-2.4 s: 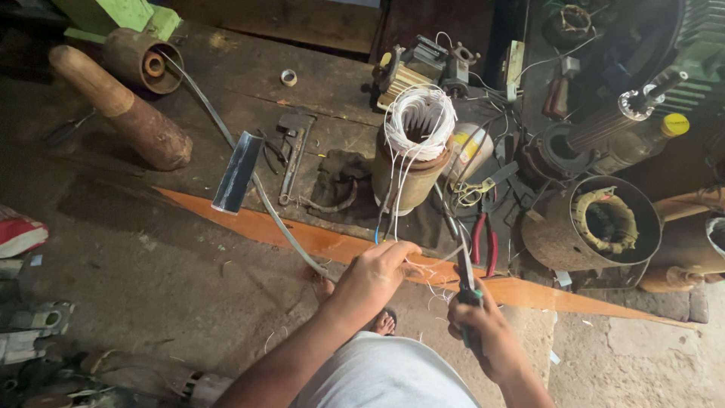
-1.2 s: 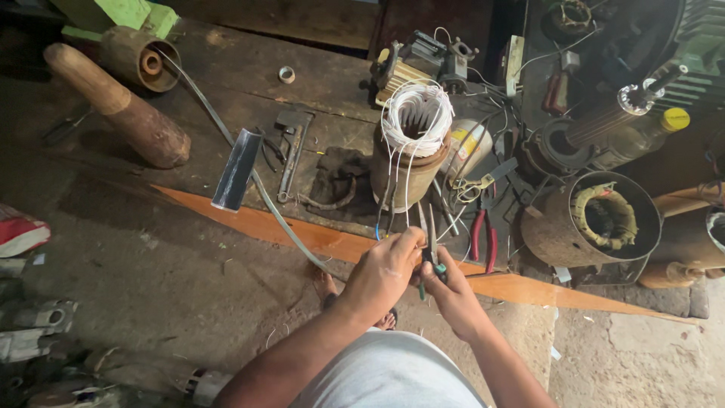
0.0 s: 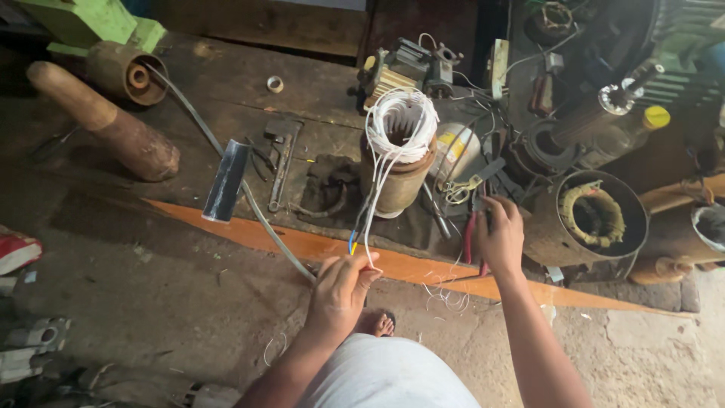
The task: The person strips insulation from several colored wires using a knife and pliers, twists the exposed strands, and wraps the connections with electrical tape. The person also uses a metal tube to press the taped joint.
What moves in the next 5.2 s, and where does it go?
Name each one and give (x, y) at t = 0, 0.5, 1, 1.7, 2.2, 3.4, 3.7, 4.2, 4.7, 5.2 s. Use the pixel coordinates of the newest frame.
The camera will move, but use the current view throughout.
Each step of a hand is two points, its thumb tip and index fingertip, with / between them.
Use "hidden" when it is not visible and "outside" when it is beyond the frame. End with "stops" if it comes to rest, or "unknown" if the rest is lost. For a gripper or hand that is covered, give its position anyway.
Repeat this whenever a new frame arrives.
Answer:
grey cable with colored wires: (261, 218) (234, 214) (229, 197) (217, 189) (226, 192) (223, 189) (220, 198) (215, 203) stops
black electrical tape roll: hidden hidden hidden hidden hidden (416, 252) (384, 256) (373, 264) (369, 272) (367, 269)
left hand: (378, 273)/(372, 257) (362, 267)/(362, 248) (365, 255)/(354, 260) (330, 254)/(329, 244) (339, 263)/(338, 253) (335, 257)/(344, 254) (340, 262)/(350, 251) (344, 277)/(343, 260) (338, 268)/(335, 260) (344, 277)/(341, 266)
right hand: (480, 218)/(488, 195) (401, 248)/(379, 232) (394, 256)/(371, 236) (459, 211)/(451, 203) (461, 210)/(459, 200) (425, 264)/(426, 247) (379, 281)/(383, 273) (361, 288)/(371, 268) (361, 293)/(372, 280) (355, 293)/(365, 275)

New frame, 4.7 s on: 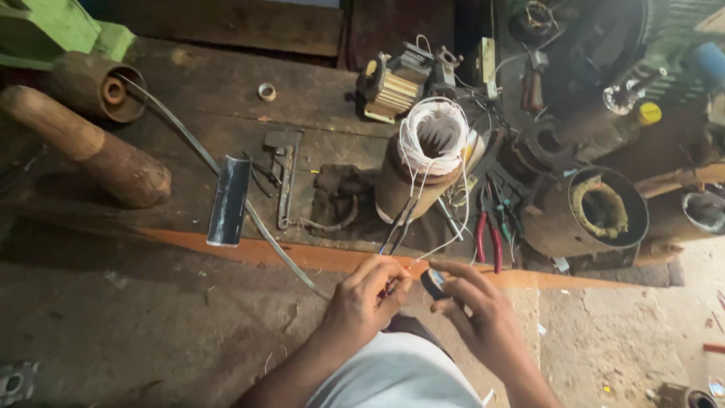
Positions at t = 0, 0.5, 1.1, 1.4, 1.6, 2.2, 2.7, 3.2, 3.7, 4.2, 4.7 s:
grey cable with colored wires: (264, 231) (264, 226) (284, 231) (283, 250) (288, 262) (297, 281) (286, 267) (292, 263) (293, 264) (290, 263) (287, 258)
black electrical tape roll: (435, 284) (434, 282) (456, 284) (486, 268) (453, 292) (455, 298) (428, 255) (424, 256) (439, 263) (446, 274) (422, 253)
left hand: (408, 285)/(402, 276) (413, 292)/(412, 282) (424, 285)/(423, 275) (425, 294)/(421, 288) (427, 296)/(423, 285) (429, 295)/(429, 280) (432, 290)/(422, 286) (428, 276)/(415, 283) (431, 288)/(429, 275) (418, 278)/(407, 273) (422, 266)/(411, 273)
right hand: (431, 306)/(439, 292) (425, 307)/(432, 288) (460, 301)/(458, 298) (520, 283)/(493, 281) (463, 300)/(457, 297) (464, 323)/(454, 302) (441, 281)/(445, 249) (466, 286)/(473, 271) (490, 285)/(494, 274) (450, 277)/(459, 270) (460, 269)/(474, 265)

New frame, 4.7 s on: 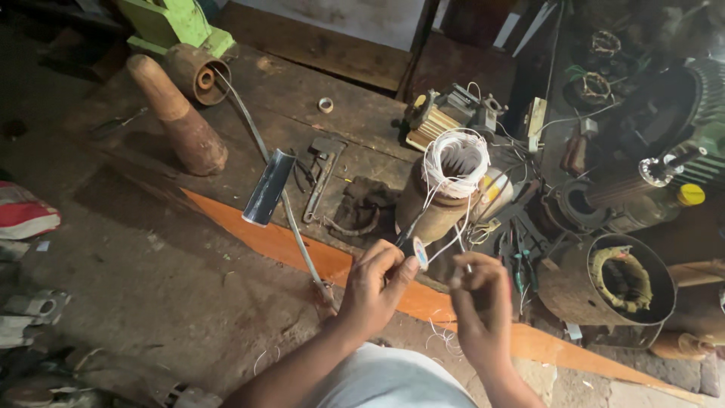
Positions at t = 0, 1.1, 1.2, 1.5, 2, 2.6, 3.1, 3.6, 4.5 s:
grey cable with colored wires: (294, 227) (292, 230) (293, 230) (296, 232) (297, 230) (298, 222) (299, 223) (287, 223) (287, 207)
black electrical tape roll: (417, 253) (427, 273) (414, 251) (420, 251) (418, 249) (425, 274) (426, 280) (464, 263) (509, 242)
left hand: (414, 264)/(404, 271) (404, 269)/(405, 258) (404, 269)/(402, 262) (412, 264)/(405, 264) (416, 270)/(398, 272) (422, 262)/(407, 261) (424, 272)/(420, 267) (415, 284)/(417, 261) (387, 201)/(374, 175)
right hand: (451, 277)/(464, 276) (458, 273)/(468, 266) (463, 272)/(471, 263) (427, 279)/(437, 268) (461, 273)/(460, 261) (424, 278)/(428, 255) (421, 294)/(417, 287) (485, 254)/(491, 240) (447, 250)/(455, 239)

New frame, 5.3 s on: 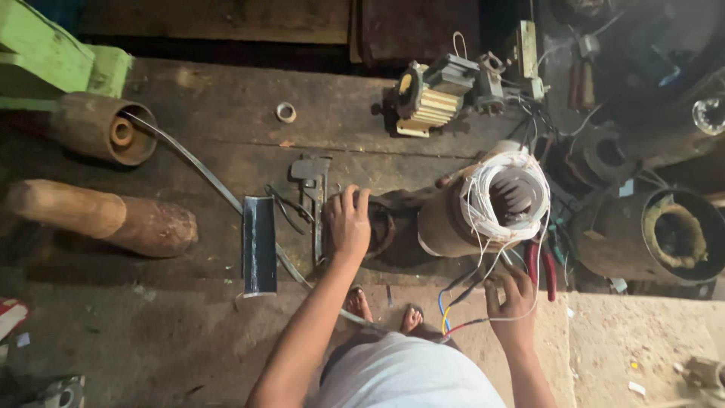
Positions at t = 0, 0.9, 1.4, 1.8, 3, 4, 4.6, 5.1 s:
wide black rubber tape strip: (259, 246) (259, 246) (259, 246) (259, 246) (266, 221) (263, 219) (261, 224) (310, 229)
white plastic jar with yellow label: (515, 166) (515, 166) (515, 166) (515, 166) (515, 166) (546, 149) (537, 151) (537, 151)
curved rusty metal piece: (383, 241) (328, 184) (346, 184) (305, 160) (291, 134) stops
dark rag: (360, 227) (341, 233) (315, 234) (257, 204) hidden hidden hidden hidden
left hand: (369, 206)/(367, 191) (390, 220)/(376, 189) (362, 224)/(348, 202) (293, 206)/(291, 184) (289, 198)/(297, 185) (285, 256)/(273, 238) (287, 261)/(276, 244) (336, 276)/(338, 254)
right hand: (488, 283)/(493, 274) (479, 290)/(483, 278) (472, 296)/(478, 283) (475, 289)/(481, 279) (506, 247)/(524, 226) (586, 140)/(585, 128) (584, 160)/(581, 145) (555, 255)/(556, 239)

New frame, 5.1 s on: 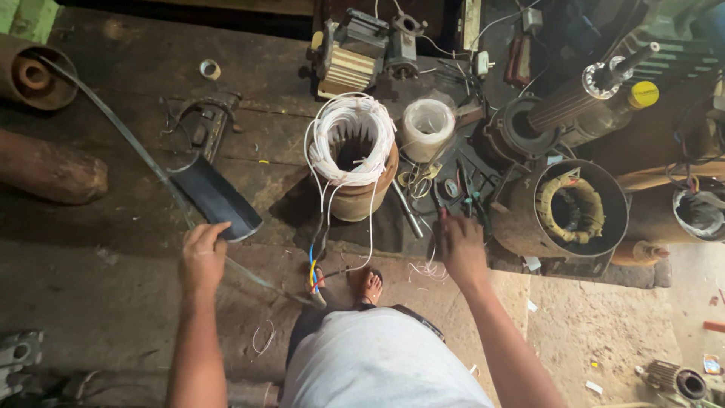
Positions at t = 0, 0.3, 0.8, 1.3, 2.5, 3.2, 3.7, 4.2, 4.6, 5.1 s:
wide black rubber tape strip: (215, 198) (201, 190) (202, 214) (210, 217) (170, 89) (149, 87) (154, 80) (135, 89) (140, 112) (154, 127)
brass-handled scissors: (428, 175) (428, 175) (441, 201) (464, 233) (239, 250) (235, 234) (237, 230) (244, 227) (254, 223) (244, 222)
left hand: (225, 241)/(226, 220) (201, 206)/(193, 204) (222, 213)/(219, 212) (204, 191)/(238, 212) (209, 141)/(213, 125) (195, 141)/(197, 125) (207, 139)/(210, 124) (179, 122)/(197, 131) (186, 143)/(203, 153) (189, 141)/(206, 149)
right hand: (444, 236)/(446, 220) (419, 210)/(416, 189) (435, 204)/(439, 213) (446, 249)/(447, 238) (237, 304)/(257, 274) (225, 289)/(245, 250) (220, 281)/(249, 240) (228, 273)/(249, 254) (235, 267)/(255, 251) (227, 267)/(241, 249)

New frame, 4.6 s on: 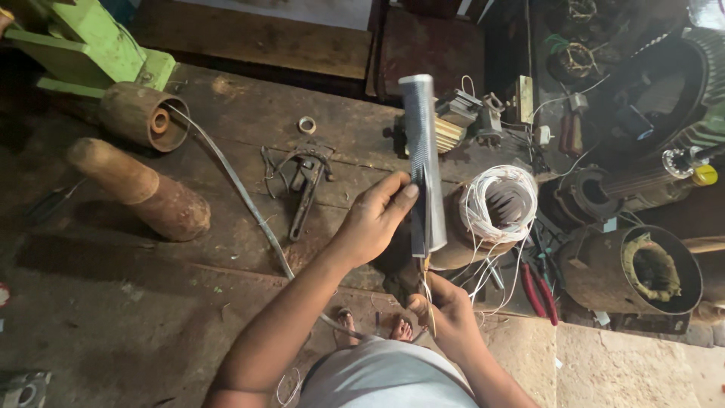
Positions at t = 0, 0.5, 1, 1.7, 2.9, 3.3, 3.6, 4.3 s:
wide black rubber tape strip: (423, 164) (430, 176) (424, 181) (427, 185) (392, 202) (350, 198) (305, 181) (319, 178)
brass-handled scissors: (425, 261) (425, 259) (422, 259) (403, 260) (387, 243) (390, 256) (551, 296) (536, 254)
left hand: (415, 188)/(411, 197) (417, 187)/(414, 194) (417, 189)/(410, 190) (395, 178)/(391, 178) (364, 186)/(361, 182) (331, 174)/(336, 169) (288, 180)/(289, 179) (468, 306)/(481, 289)
right hand: (407, 300)/(405, 287) (412, 300)/(400, 284) (413, 296)/(400, 292) (424, 301)/(400, 303) (401, 267)/(396, 284) (400, 289)/(398, 302) (534, 306)/(535, 304) (574, 264)/(575, 251)

